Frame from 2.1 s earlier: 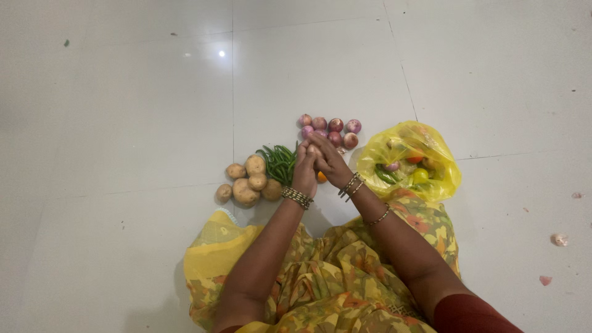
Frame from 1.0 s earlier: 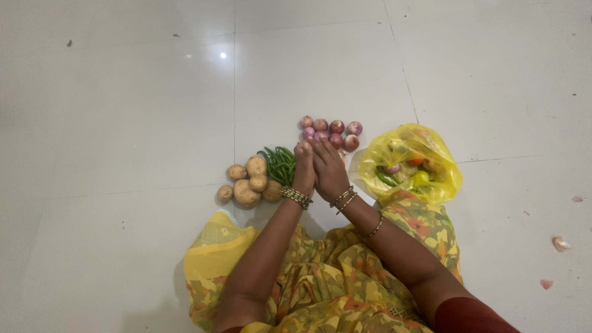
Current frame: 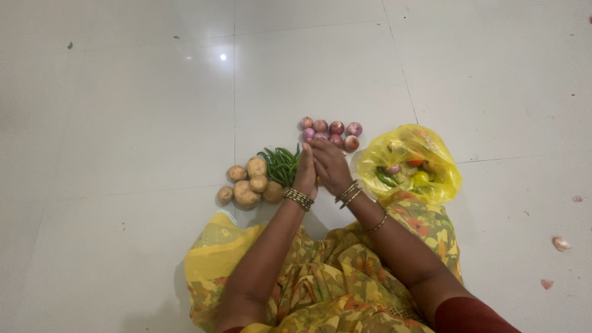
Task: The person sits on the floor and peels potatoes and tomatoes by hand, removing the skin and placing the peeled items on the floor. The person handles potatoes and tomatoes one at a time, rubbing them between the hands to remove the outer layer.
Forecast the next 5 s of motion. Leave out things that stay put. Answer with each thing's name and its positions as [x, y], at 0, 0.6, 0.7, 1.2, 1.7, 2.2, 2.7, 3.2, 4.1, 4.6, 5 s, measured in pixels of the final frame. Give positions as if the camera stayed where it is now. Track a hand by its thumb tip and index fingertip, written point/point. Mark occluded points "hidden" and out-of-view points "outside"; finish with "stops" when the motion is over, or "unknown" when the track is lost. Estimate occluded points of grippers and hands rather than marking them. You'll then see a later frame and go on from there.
large brown potato: [312, 153] [307, 151] [301, 151] [334, 164] [327, 163] [321, 161] [314, 159] [306, 156] [313, 154] [326, 155] [328, 161]
left hand: [303, 146]/[317, 140] [294, 146]/[305, 140] [291, 145]/[302, 143] [333, 155]/[333, 152] [323, 152]/[326, 147] [292, 142]/[307, 137] [302, 142]/[314, 140] [293, 141]/[308, 141] [313, 150]/[315, 146] [321, 155]/[333, 151] [329, 153]/[325, 149]
right hand: [314, 159]/[308, 145] [308, 166]/[304, 148] [303, 171]/[298, 153] [337, 137]/[317, 146] [325, 150]/[316, 140] [307, 171]/[305, 148] [309, 174]/[310, 144] [306, 173]/[304, 148] [315, 155]/[313, 136] [322, 144]/[323, 136] [328, 139]/[330, 135]

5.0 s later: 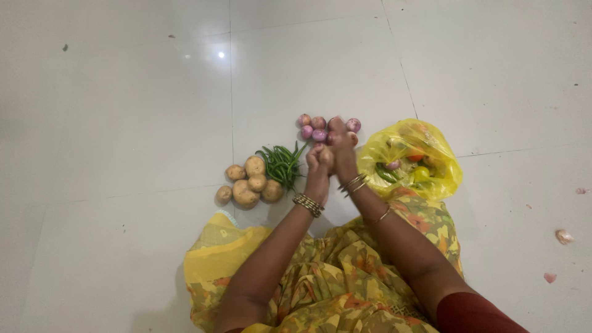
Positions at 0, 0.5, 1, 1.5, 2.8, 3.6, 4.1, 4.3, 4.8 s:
large brown potato: [327, 158] [320, 154] [313, 150] [309, 151] [300, 143] [317, 150] [327, 154] [336, 161] [297, 146]
left hand: [326, 149]/[323, 146] [304, 141]/[320, 142] [316, 148]/[311, 140] [308, 144]/[307, 138] [289, 135]/[308, 131] [305, 140]/[314, 131] [324, 149]/[332, 143] [339, 158]/[334, 142] [288, 140]/[304, 139]
right hand: [326, 136]/[328, 132] [316, 155]/[312, 136] [323, 148]/[318, 137] [320, 150]/[317, 140] [300, 172]/[295, 149] [314, 153]/[313, 130] [322, 141]/[322, 122] [344, 129]/[335, 120] [305, 169]/[300, 146]

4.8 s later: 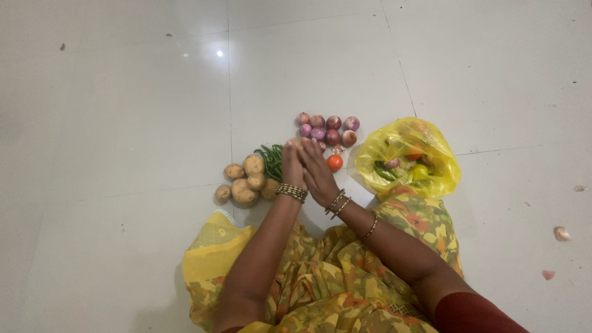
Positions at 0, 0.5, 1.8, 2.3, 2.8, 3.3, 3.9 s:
large brown potato: [297, 146] [338, 163] [308, 152] [326, 163] [299, 148] [332, 166] [300, 149]
left hand: [288, 140]/[305, 139] [332, 154]/[333, 154] [306, 143]/[308, 140] [330, 154]/[314, 146] [292, 141]/[302, 141] [323, 154]/[332, 150] [285, 143]/[297, 134]
right hand: [305, 169]/[300, 146] [341, 135]/[327, 131] [318, 158]/[313, 139] [336, 138]/[316, 148] [303, 169]/[297, 149] [339, 134]/[332, 122] [304, 173]/[301, 147]

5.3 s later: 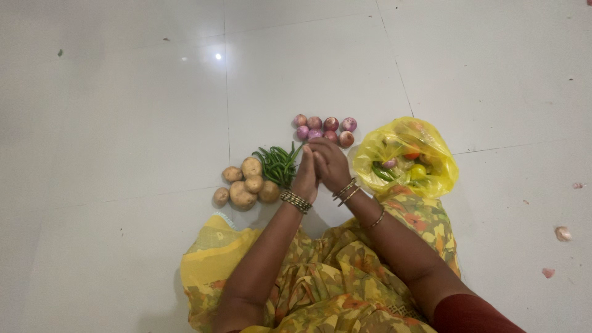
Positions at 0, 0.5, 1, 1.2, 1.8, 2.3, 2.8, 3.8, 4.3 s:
large brown potato: hidden [316, 161] [309, 157] [312, 160] [333, 166] [299, 148] [326, 162] [325, 164] [301, 149]
left hand: [304, 145]/[322, 143] [306, 152]/[314, 147] [292, 145]/[303, 144] [297, 147]/[302, 148] [338, 164]/[329, 153] [288, 142]/[301, 134] [331, 157]/[331, 150] [325, 153]/[328, 144] [290, 143]/[293, 136]
right hand: [317, 154]/[311, 145] [319, 147]/[314, 142] [314, 156]/[304, 140] [313, 158]/[305, 145] [334, 138]/[319, 141] [300, 171]/[293, 155] [333, 137]/[324, 126] [327, 139]/[312, 134] [309, 158]/[311, 137]

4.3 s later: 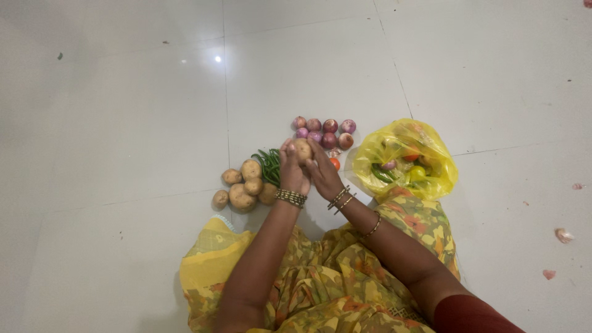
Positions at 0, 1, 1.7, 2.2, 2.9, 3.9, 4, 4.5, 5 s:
large brown potato: [301, 151] [328, 164] [297, 150] [332, 167] [302, 164] hidden hidden hidden [229, 151]
left hand: [289, 145]/[292, 138] [311, 154]/[329, 147] [285, 145]/[299, 138] [326, 162]/[328, 150] [290, 146]/[300, 144] [244, 140]/[243, 139] [241, 140]/[241, 139] [243, 139]/[243, 138] [240, 142]/[239, 141]
right hand: [308, 160]/[310, 139] [337, 140]/[314, 148] [300, 174]/[295, 151] [341, 132]/[332, 122] [310, 148]/[307, 134] [248, 148]/[251, 140] [247, 143]/[252, 131] [253, 150]/[255, 125] [383, 123]/[392, 127]

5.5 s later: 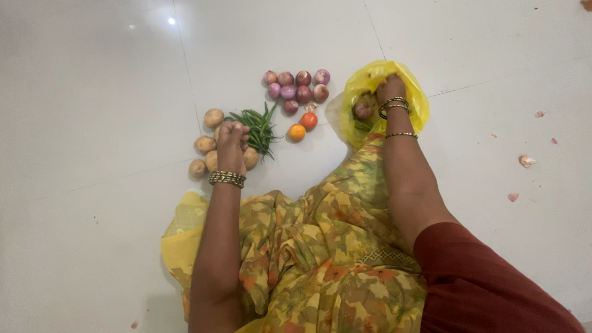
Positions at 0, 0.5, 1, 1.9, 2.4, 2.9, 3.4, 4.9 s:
red tomato: hidden hidden [325, 104] [302, 133] [252, 118] [303, 135] [258, 114] [302, 139]
left hand: [239, 126]/[240, 127] [253, 131]/[254, 130] [278, 116]/[281, 115] [303, 129]/[308, 120] [248, 117]/[258, 113] [306, 137]/[306, 122] [255, 115]/[269, 109] [304, 137]/[306, 123]
right hand: [379, 84]/[383, 80] [366, 112]/[385, 98] [332, 103]/[324, 93] [309, 86]/[291, 87] [265, 146]/[259, 121] [308, 95]/[294, 90] [272, 140]/[262, 119] [301, 103]/[284, 106]

